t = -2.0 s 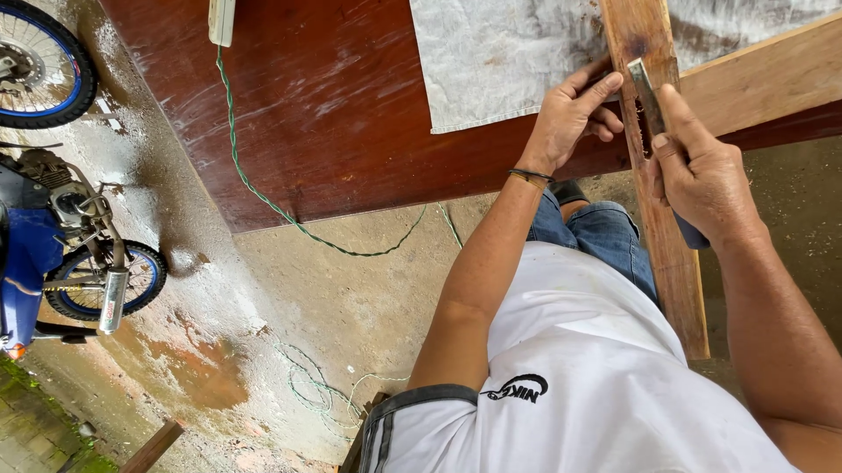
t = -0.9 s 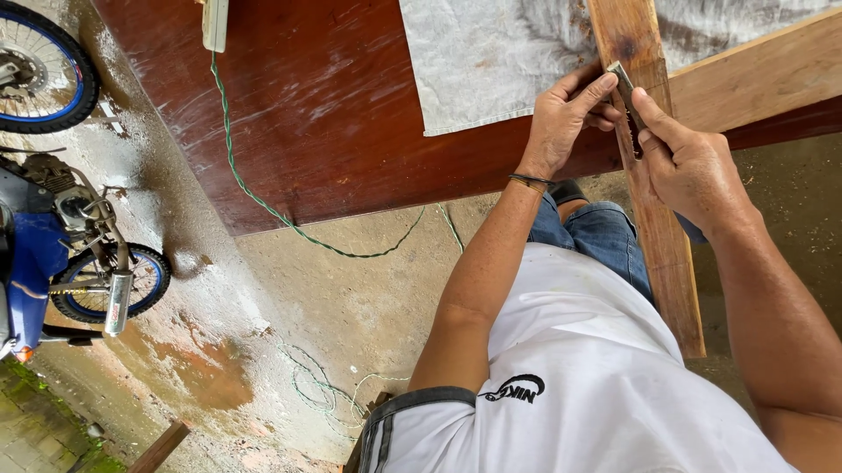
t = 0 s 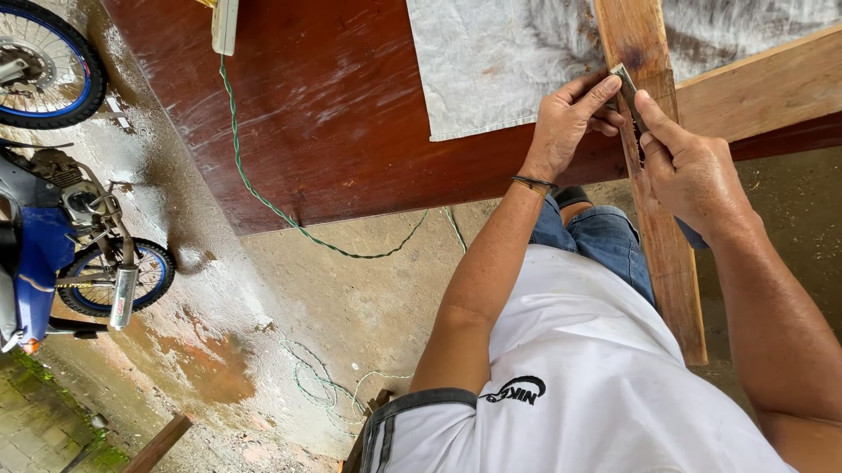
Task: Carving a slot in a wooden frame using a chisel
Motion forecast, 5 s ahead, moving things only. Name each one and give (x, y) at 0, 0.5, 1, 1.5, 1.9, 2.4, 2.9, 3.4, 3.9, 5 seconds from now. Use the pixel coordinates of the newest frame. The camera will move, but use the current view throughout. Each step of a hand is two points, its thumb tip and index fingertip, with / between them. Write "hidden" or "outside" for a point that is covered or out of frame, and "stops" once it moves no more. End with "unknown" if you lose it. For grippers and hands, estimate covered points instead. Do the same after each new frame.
steel chisel with dark blue handle: (658, 155) (656, 161) (644, 149) (646, 154) (683, 104) (654, 177) (655, 168) (666, 167) (665, 154) (666, 154)
left hand: (614, 87)/(617, 72) (609, 87)/(617, 79) (605, 80)/(615, 83) (607, 81)/(617, 82) (607, 72)/(612, 87) (617, 106)/(616, 77) (616, 96)/(618, 79) (619, 98)/(619, 78) (620, 92)/(622, 81) (617, 88)/(619, 78)
right hand: (651, 139)/(637, 97) (647, 146)/(636, 98) (632, 133)/(628, 89) (635, 134)/(631, 90) (672, 101)/(672, 43) (646, 160)/(636, 119) (649, 153)/(641, 110) (657, 150)/(645, 109) (661, 140)/(647, 96) (658, 140)/(646, 98)

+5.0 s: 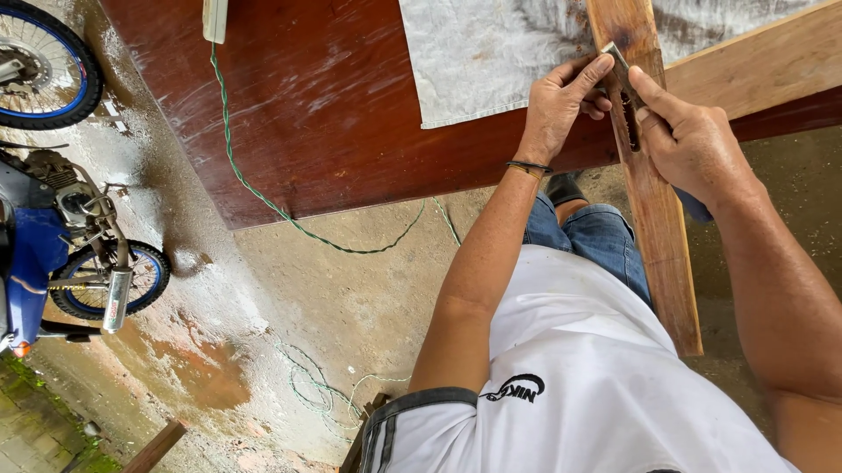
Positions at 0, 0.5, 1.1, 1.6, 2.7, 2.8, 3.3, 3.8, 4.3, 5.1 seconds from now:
steel chisel with dark blue handle: (655, 131) (656, 125) (709, 64) (667, 66) (624, 27) (616, 17) (621, 27) (623, 33) outside outside
left hand: (606, 67)/(608, 58) (605, 63)/(609, 60) (592, 1)/(596, 2) outside outside outside outside outside outside outside
right hand: (646, 116)/(634, 75) (652, 113)/(634, 70) (699, 51)/outside (659, 56)/outside (611, 7)/outside outside (608, 3)/outside (612, 12)/outside outside outside

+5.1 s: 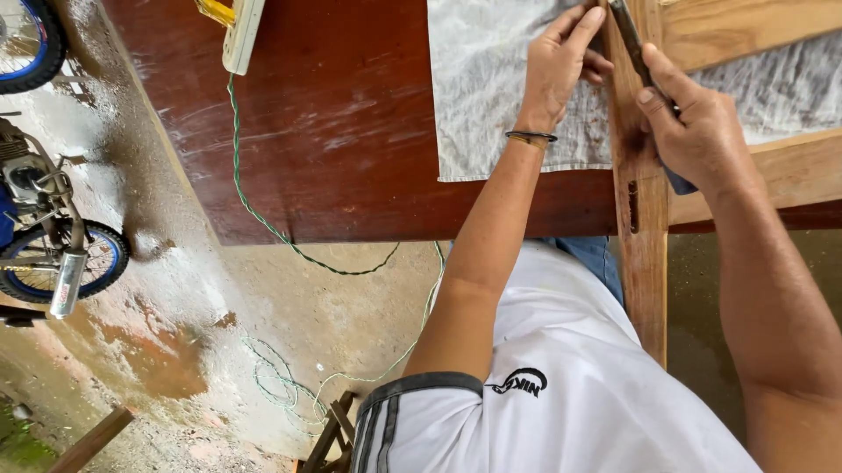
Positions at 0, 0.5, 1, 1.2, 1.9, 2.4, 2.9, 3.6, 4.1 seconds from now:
steel chisel with dark blue handle: (651, 95) (638, 85) (633, 73) (632, 91) (633, 94) (630, 67) (633, 83) (637, 85) (660, 39)
left hand: (597, 19)/(602, 6) (604, 9)/outside outside/(602, 6) (601, 9)/(601, 2) (601, 10)/(600, 10) outside/(596, 22) outside/(604, 15) (603, 1)/(604, 20) outside/(595, 30)
right hand: (646, 96)/(650, 49) (633, 89)/(635, 45) (628, 81)/(630, 36) (627, 94)/(630, 49) (627, 95)/(631, 52) (623, 71)/(628, 22) (628, 84)/(633, 42) (634, 86)/(635, 45) (650, 39)/outside

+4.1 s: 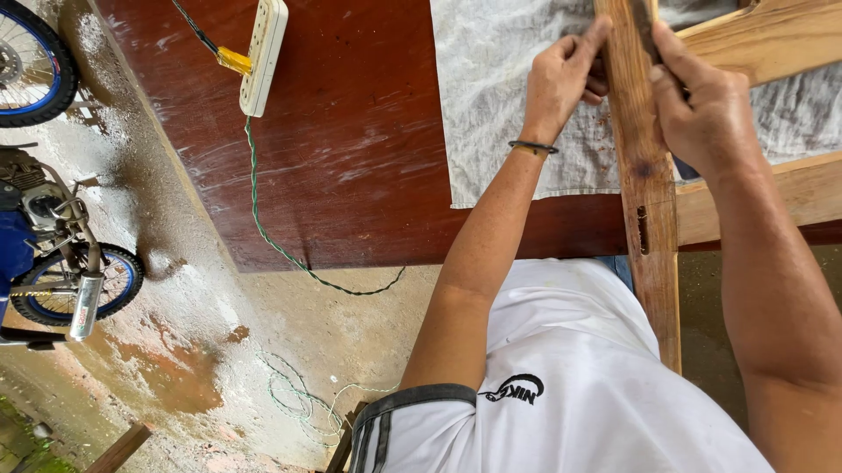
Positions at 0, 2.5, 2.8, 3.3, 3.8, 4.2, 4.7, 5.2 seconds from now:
steel chisel with dark blue handle: (663, 79) (796, 2) (841, 63) (815, 99) (782, 110) (746, 118) (751, 107) (766, 102)
left hand: (600, 30)/(599, 70) outside outside (763, 58)/outside (736, 60)/(736, 16) (738, 63)/(743, 19) (748, 60)/(747, 13) (758, 57)/(755, 5)
right hand: (654, 80)/(654, 35) (779, 18)/outside (820, 88)/outside (815, 112)/outside (778, 117)/(784, 69) (743, 124)/(756, 77) (752, 113)/(763, 64) (766, 105)/(773, 58)

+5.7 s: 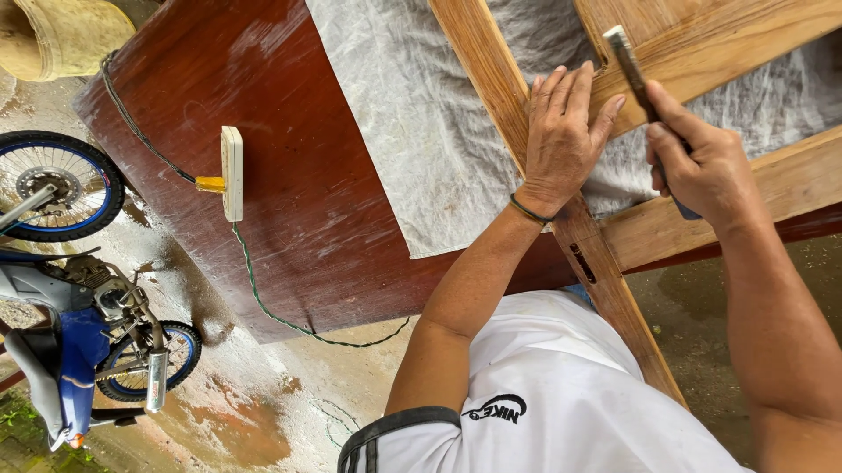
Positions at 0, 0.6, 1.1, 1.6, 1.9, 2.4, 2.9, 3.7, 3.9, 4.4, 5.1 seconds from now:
steel chisel with dark blue handle: (654, 124) (609, 168) (605, 168) (614, 165) (621, 157) (643, 150) (657, 130) (640, 159) (638, 160) (599, 162) (587, 160)
left hand: (621, 102)/(587, 63) (607, 119)/(593, 88) (606, 113)/(599, 83) (613, 114)/(601, 79) (616, 112)/(604, 77) (624, 110)/(606, 75) (630, 103)/(603, 64) (605, 110)/(592, 77) (606, 105)/(592, 72) (599, 99)/(599, 75) (601, 101)/(603, 83)
right hand: (650, 134)/(643, 87) (605, 175)/(613, 133) (603, 171)/(614, 129) (612, 169)/(616, 125) (618, 162)/(622, 119) (642, 154)/(638, 110) (659, 133)/(644, 92) (634, 165)/(635, 121) (630, 166)/(627, 120) (586, 171)/(585, 113) (573, 165)/(567, 122)

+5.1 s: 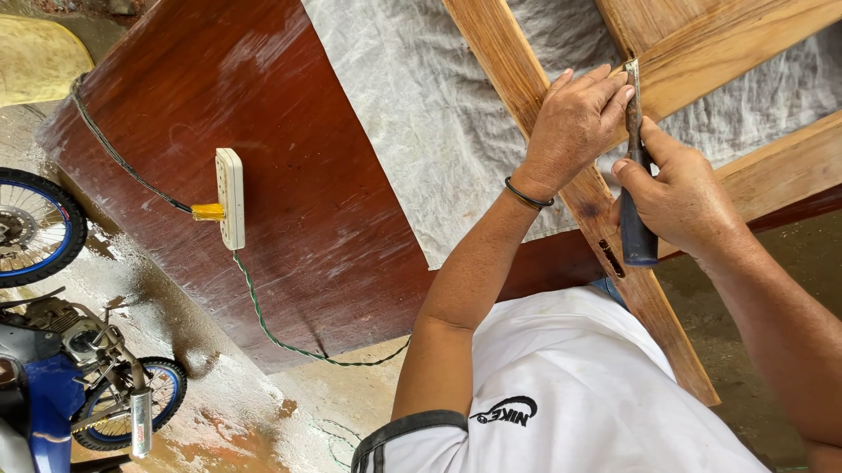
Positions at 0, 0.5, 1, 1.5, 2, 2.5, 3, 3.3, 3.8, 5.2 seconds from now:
steel chisel with dark blue handle: (635, 158) (628, 158) (619, 159) (640, 153) (688, 141) (685, 130) (683, 122) (682, 108) (683, 112) (693, 114)
left hand: (629, 96)/(628, 77) (626, 92)/(630, 89) (625, 92)/(628, 82) (625, 98)/(625, 79) (632, 91)/(608, 55) (660, 94)/(631, 59) (660, 87)/(623, 54) (658, 76)/(620, 42) (654, 76)/(618, 45) (660, 78)/(625, 47)
right hand: (623, 164)/(608, 120) (614, 162)/(602, 143) (607, 163)/(613, 143) (625, 164)/(651, 112) (679, 165)/(684, 133) (683, 147)/(676, 103) (683, 140)/(677, 99) (678, 129)/(669, 84) (681, 129)/(674, 86) (693, 129)/(685, 89)

